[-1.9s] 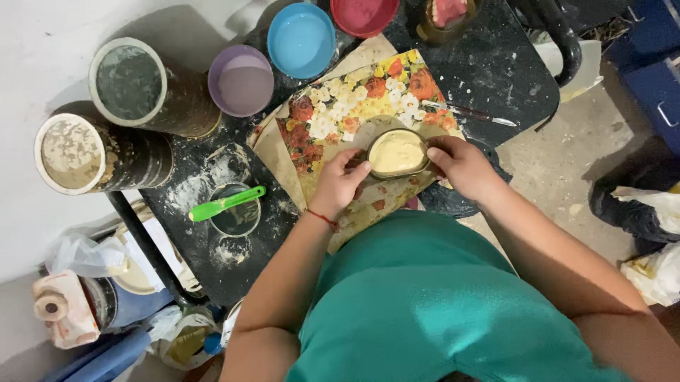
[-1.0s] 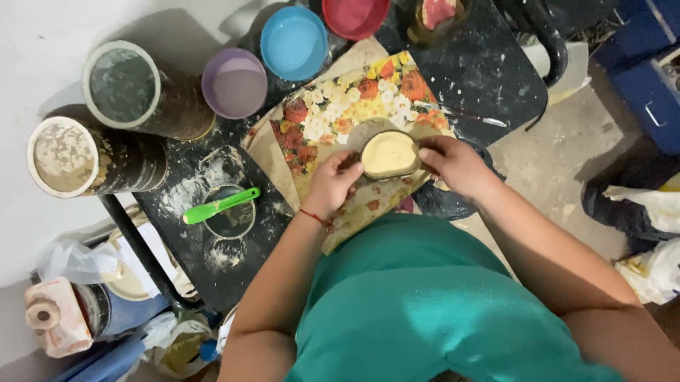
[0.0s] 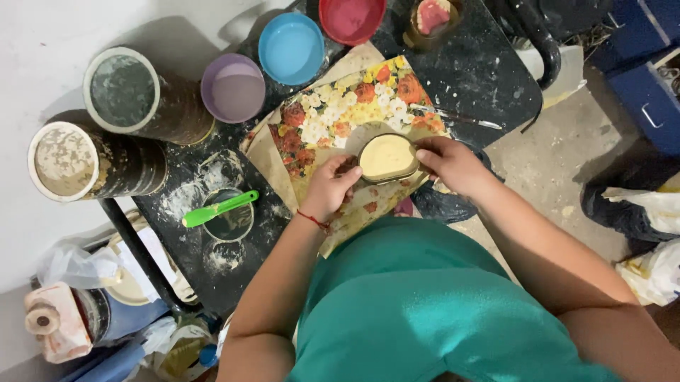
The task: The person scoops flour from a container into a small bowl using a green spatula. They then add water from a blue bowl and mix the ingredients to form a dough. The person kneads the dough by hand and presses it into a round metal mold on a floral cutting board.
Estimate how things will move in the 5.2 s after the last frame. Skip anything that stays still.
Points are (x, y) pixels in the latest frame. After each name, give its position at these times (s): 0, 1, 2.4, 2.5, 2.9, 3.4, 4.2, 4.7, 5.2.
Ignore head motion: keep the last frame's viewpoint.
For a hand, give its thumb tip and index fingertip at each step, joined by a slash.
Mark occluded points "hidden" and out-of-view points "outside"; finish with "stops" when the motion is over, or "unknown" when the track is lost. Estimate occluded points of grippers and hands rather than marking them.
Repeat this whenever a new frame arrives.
round metal mold with pale yellow filling: (387, 159) (386, 160) (376, 171) stops
left hand: (360, 170)/(350, 161) (351, 184)/(339, 167) (258, 222)/(214, 187) (259, 221)/(217, 186) (259, 224)/(216, 183) (258, 221)/(217, 184) (259, 220)/(209, 187) (255, 220)/(209, 189) (322, 198)/(287, 167)
right hand: (420, 152)/(418, 146) (408, 140)/(418, 150) (270, 229)/(244, 222) (282, 219)/(257, 220) (353, 225)/(338, 198) (430, 205)/(407, 185) (276, 234)/(248, 224) (288, 251)/(240, 226) (421, 135)/(419, 124)

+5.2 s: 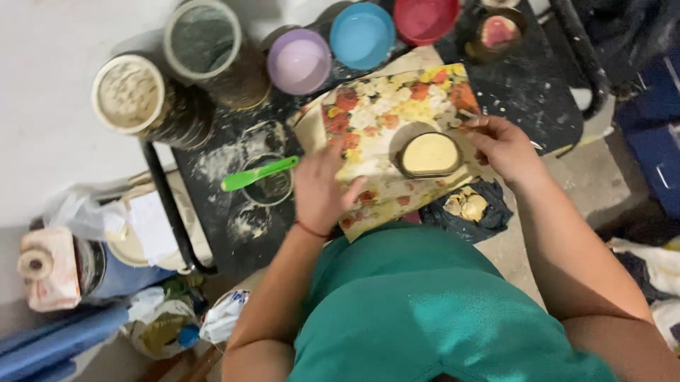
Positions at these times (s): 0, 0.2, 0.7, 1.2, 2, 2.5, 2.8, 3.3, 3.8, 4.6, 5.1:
left hand: (368, 176)/(345, 137) (406, 167)/(395, 154) (400, 161)/(388, 153) (400, 159)/(390, 151) (404, 165)/(395, 157) (403, 161)/(390, 154) (407, 161)/(394, 155) (405, 163)/(396, 156) (404, 161)/(394, 153) (370, 187)/(356, 163) (278, 200)/(236, 169)
right hand: (470, 136)/(468, 126) (465, 153)/(462, 150) (460, 156)/(459, 152) (467, 155)/(464, 150) (465, 154)/(464, 152) (463, 152)/(461, 152) (462, 153)/(460, 153) (464, 153)/(462, 151) (464, 152)/(461, 154) (445, 131)/(458, 152) (334, 152)/(340, 182)

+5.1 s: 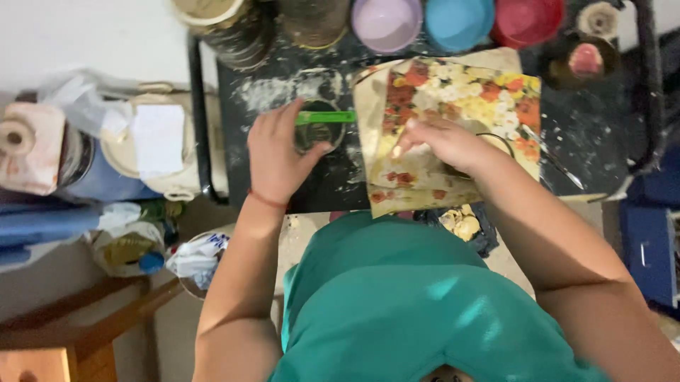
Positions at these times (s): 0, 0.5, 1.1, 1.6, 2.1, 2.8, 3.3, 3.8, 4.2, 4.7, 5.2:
left hand: (329, 147)/(302, 99) (332, 148)/(323, 85) (342, 148)/(331, 85) (338, 149)/(335, 85) (341, 149)/(330, 87) (342, 151)/(324, 86) (341, 149)/(324, 85) (342, 148)/(325, 86) (345, 152)/(329, 88) (445, 162)/(440, 135) (458, 159)/(444, 146)
right hand: (408, 116)/(395, 151) (352, 150)/(337, 140) (404, 149)/(382, 143) (498, 190)/(466, 183) (530, 153)/(527, 123) (364, 152)/(341, 141) (367, 163)/(344, 142) (351, 160)/(332, 136) (373, 169)/(357, 149) (528, 167)/(524, 159) (512, 170)/(507, 166)

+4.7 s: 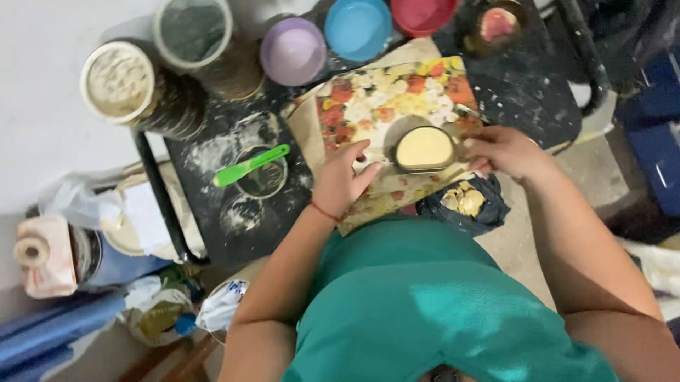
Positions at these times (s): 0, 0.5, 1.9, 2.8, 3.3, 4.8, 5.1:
left hand: (382, 168)/(370, 143) (400, 158)/(388, 148) (388, 155)/(380, 147) (393, 152)/(381, 145) (393, 153)/(382, 146) (353, 196)/(339, 172) (288, 192)/(252, 160)
right hand: (466, 145)/(465, 137) (456, 151)/(454, 147) (459, 153)/(457, 148) (456, 151)/(455, 149) (455, 150)/(450, 148) (393, 124)/(414, 136) (324, 151)/(334, 171)

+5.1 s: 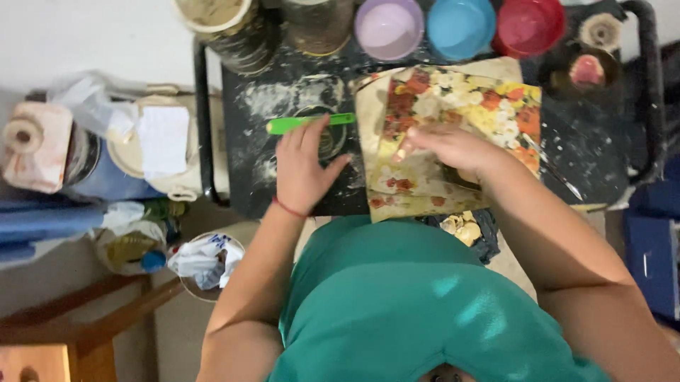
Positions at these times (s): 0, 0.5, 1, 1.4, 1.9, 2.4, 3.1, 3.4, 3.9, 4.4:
left hand: (346, 160)/(328, 115) (338, 148)/(325, 89) (345, 151)/(331, 92) (348, 154)/(332, 92) (352, 158)/(334, 92) (344, 159)/(325, 94) (339, 148)/(324, 95) (346, 151)/(325, 94) (365, 163)/(346, 93) (445, 166)/(437, 152)
right hand: (406, 130)/(399, 154) (356, 160)/(337, 148) (380, 161)/(363, 148) (476, 189)/(441, 178) (535, 200)/(514, 172) (345, 160)/(326, 141) (377, 168)/(337, 146) (347, 163)/(329, 135) (491, 159)/(492, 122) (511, 180)/(505, 176)

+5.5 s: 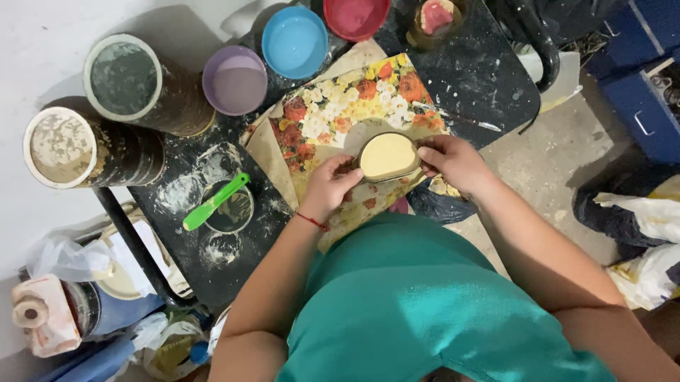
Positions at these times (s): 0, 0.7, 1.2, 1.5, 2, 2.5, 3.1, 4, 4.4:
round metal mold with pale yellow filling: (388, 158) (386, 154) (387, 155) (386, 154) (385, 155) (383, 155) (368, 164) stops
left hand: (359, 170)/(349, 161) (357, 166)/(348, 159) (358, 166)/(350, 159) (358, 166)/(350, 159) (357, 167)/(347, 159) (357, 168)/(350, 161) (283, 214)/(259, 193) (252, 211)/(194, 182) (255, 211)/(200, 176)
right hand: (420, 151)/(419, 147) (419, 146)/(417, 145) (419, 149)/(417, 145) (419, 148)/(418, 144) (417, 148)/(416, 147) (414, 146)/(415, 144) (356, 134)/(378, 138) (271, 212)/(240, 219) (281, 206)/(259, 204)

